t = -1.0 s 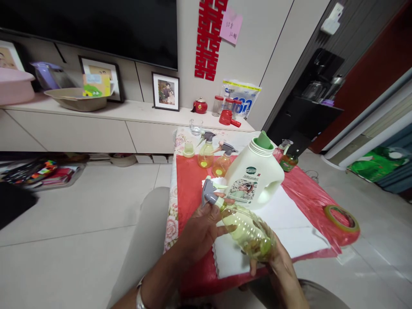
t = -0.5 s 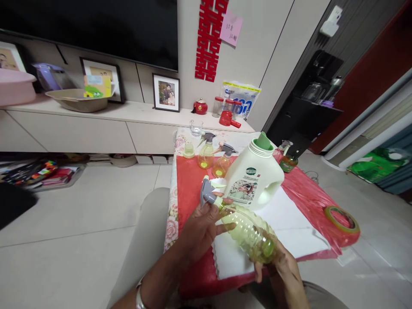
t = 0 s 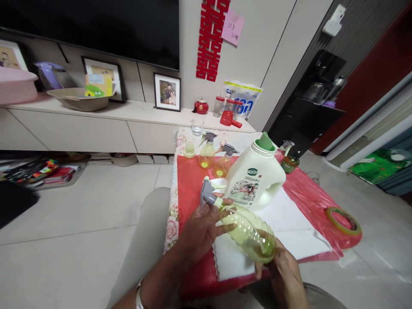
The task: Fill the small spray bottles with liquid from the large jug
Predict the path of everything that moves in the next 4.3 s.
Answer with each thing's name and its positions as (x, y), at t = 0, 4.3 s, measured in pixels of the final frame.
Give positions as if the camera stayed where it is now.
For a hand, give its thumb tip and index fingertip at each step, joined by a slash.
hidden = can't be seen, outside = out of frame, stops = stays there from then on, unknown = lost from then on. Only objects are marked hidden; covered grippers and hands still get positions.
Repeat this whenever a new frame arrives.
ribbed yellow-green spray bottle: (248, 232) (232, 143)
clear pink bottle: (280, 156) (272, 153)
left hand: (221, 205)/(224, 201) (234, 154)/(242, 161)
right hand: (273, 244)/(258, 226) (274, 153)/(281, 151)

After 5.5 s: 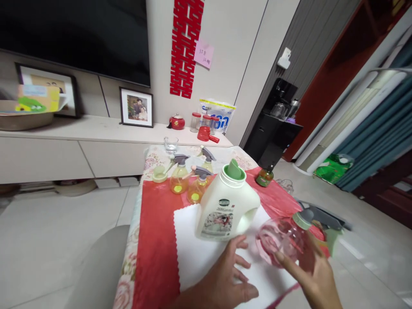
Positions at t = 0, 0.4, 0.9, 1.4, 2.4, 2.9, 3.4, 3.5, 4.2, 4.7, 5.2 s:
clear pink bottle: (281, 241) (248, 284) outside outside hidden hidden (284, 268) (293, 243) (272, 179) (269, 175) (267, 172)
gray spray head with green trigger: (320, 221) (271, 233) (249, 252) (225, 264) (229, 263) (202, 259) (169, 228) (183, 236) (201, 251) stops
left hand: (263, 308)/(248, 242) outside/(247, 251) (237, 295)/(248, 260) outside/(232, 272) (238, 302)/(246, 272) (223, 296)/(208, 256) (176, 238)/(178, 222) (192, 248)/(194, 231) (209, 266)/(209, 247) stops
right hand: (278, 245)/(287, 223) outside/(265, 249) outside/(243, 266) outside/(233, 265) unknown

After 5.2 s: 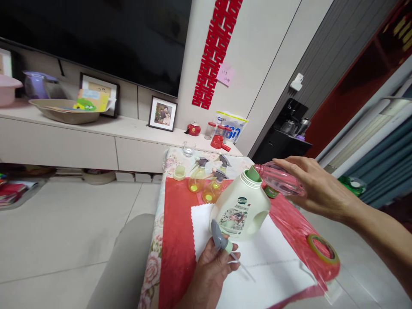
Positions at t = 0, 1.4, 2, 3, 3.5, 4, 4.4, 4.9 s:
clear pink bottle: (281, 179) (281, 176) (281, 172) (281, 167) (280, 165) (280, 164) (279, 163) (295, 185)
right hand: (288, 188)/(274, 161) (291, 183)/(270, 162) (293, 177)/(267, 161) (294, 170)/(265, 159) (295, 166)/(265, 158) unknown

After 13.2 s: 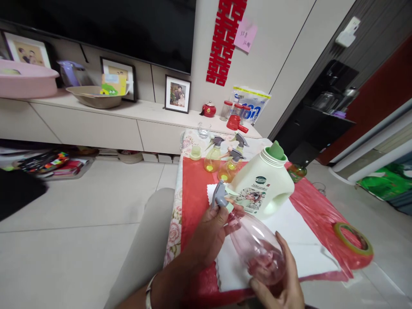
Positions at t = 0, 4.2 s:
gray spray head with green trigger: (221, 197) (256, 148)
dark green bottle: (297, 173) (322, 195)
left hand: (230, 204)/(232, 204) (274, 246)/(283, 242)
right hand: (261, 270)/(273, 237) (324, 225)/(325, 200)

